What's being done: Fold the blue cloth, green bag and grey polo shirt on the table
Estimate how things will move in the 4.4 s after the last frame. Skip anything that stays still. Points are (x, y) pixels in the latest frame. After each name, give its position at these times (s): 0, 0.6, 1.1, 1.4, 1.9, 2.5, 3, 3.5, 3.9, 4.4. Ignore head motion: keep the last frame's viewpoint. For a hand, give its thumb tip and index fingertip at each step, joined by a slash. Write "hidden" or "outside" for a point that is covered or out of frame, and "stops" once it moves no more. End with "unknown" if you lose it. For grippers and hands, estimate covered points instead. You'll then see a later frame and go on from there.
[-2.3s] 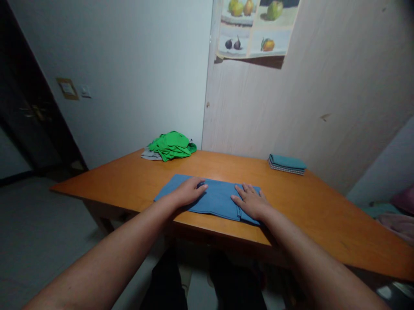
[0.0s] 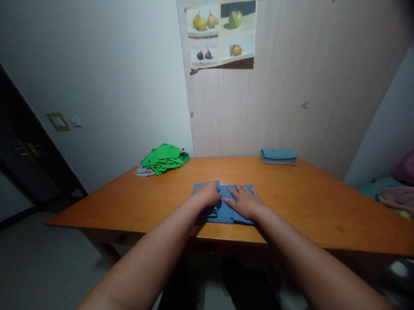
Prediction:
left hand: (218, 197)/(217, 196) (222, 197)/(221, 195) (212, 184)/(215, 184) (217, 200)/(220, 199) (212, 210)/(217, 210) (222, 192)/(223, 188) (232, 214)/(227, 192) (225, 194)/(227, 190) (228, 200)/(229, 190) (229, 202)/(228, 190)

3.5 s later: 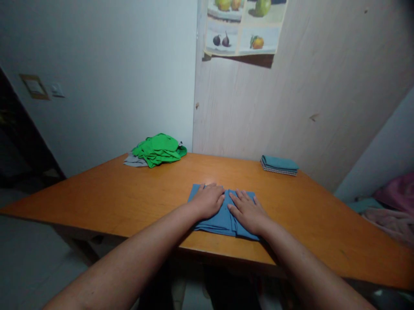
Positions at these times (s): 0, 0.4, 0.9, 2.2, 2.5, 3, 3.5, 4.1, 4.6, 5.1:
blue cloth: (224, 212) (227, 213) (227, 212) (227, 209) (216, 205) (206, 212) (204, 211) (204, 209) (220, 209) (232, 208)
left hand: (225, 199)/(227, 195) (228, 206)/(228, 195) (229, 209)/(228, 194) (233, 249)/(235, 225) (234, 257)/(231, 231) (225, 269)/(219, 255) (198, 256)/(198, 263) (180, 213)/(190, 207) (205, 223)/(205, 227) (208, 217)/(211, 218)
right hand: (228, 206)/(230, 194) (231, 201)/(232, 193) (231, 202)/(231, 193) (253, 199)/(261, 203) (230, 188)/(235, 190) (195, 200)/(199, 200) (208, 183)/(210, 193) (221, 232)/(222, 211) (238, 209)/(236, 205) (256, 199)/(253, 191)

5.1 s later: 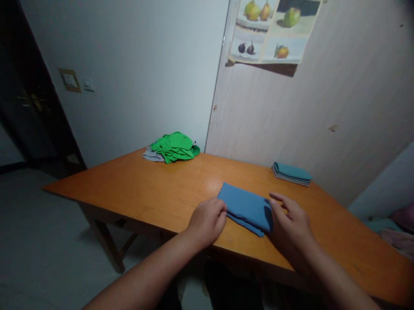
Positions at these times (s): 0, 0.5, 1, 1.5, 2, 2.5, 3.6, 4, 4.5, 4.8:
left hand: (223, 214)/(226, 216) (210, 203)/(215, 200) (223, 194)/(227, 186) (230, 192)/(231, 191) (228, 192)/(226, 191) (223, 187)/(214, 192) (244, 193)/(240, 185) (243, 201)/(235, 186) stops
right hand: (270, 203)/(267, 195) (253, 211)/(249, 206) unknown

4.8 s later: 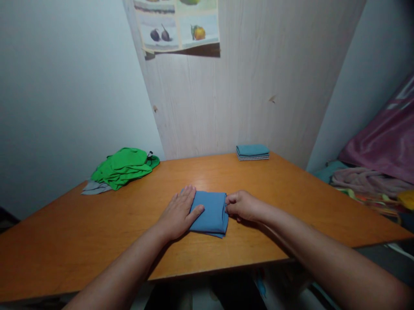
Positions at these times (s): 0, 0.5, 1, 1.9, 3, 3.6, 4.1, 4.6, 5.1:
left hand: (202, 208)/(195, 190) (203, 211)/(196, 191) (207, 220)/(202, 191) unknown
right hand: (226, 212)/(228, 212) (220, 201)/(217, 205) (224, 200)/(224, 201) (226, 197)/(227, 201) (226, 233)/(223, 234) (219, 195)/(217, 193) (202, 211)/(214, 194) (204, 213)/(217, 197) (208, 214)/(218, 197)

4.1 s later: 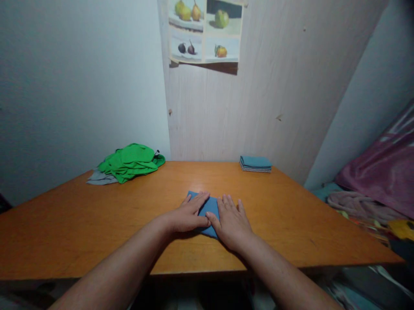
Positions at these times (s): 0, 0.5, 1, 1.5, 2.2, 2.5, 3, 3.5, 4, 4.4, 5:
blue cloth: (210, 214) (209, 216) (210, 217) (205, 214) (207, 214) (206, 214) (205, 215) (204, 214) (205, 215) (201, 219) (205, 218)
left hand: (210, 222)/(210, 196) (204, 209)/(206, 194) (206, 211)/(205, 195) (206, 211)/(205, 194) (191, 195)/(196, 190) (191, 196)/(198, 192) (191, 195)/(196, 191) (191, 199)/(195, 199) (190, 193)/(193, 196) (202, 196)/(211, 194) (205, 208)/(210, 196)
right hand: (209, 213)/(219, 199) (209, 216)/(221, 202) (213, 217)/(222, 203) (195, 212)/(208, 200) (198, 218)/(210, 200) (198, 224)/(206, 200) (206, 230)/(200, 212) (208, 229)/(198, 213) (205, 237)/(195, 216) (201, 238)/(194, 215) (208, 233)/(203, 210)

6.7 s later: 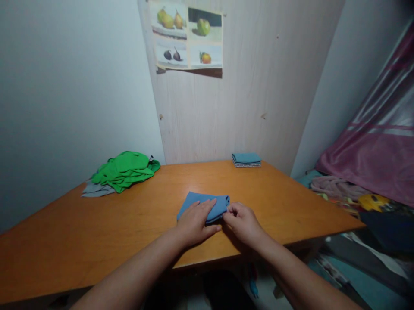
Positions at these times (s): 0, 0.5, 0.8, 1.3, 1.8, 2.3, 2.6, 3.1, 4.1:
blue cloth: (204, 207) (210, 193) (215, 214) (219, 219) (225, 232) (234, 210) (234, 211) (230, 217) (240, 197)
left hand: (220, 230)/(217, 203) (209, 196)/(212, 186) (210, 190)/(215, 185) (218, 201)/(221, 194) (230, 210)/(234, 200) (184, 184)/(213, 192) (218, 223)/(210, 208) (219, 213)/(213, 202) (234, 212)/(235, 208)
right hand: (226, 214)/(231, 221) (227, 200)/(233, 190) (230, 194)/(223, 187) (236, 192)/(234, 186) (219, 198)/(223, 200) (249, 176)/(245, 180) (250, 178)/(244, 180) (247, 185)/(243, 190) (241, 197)/(230, 199)

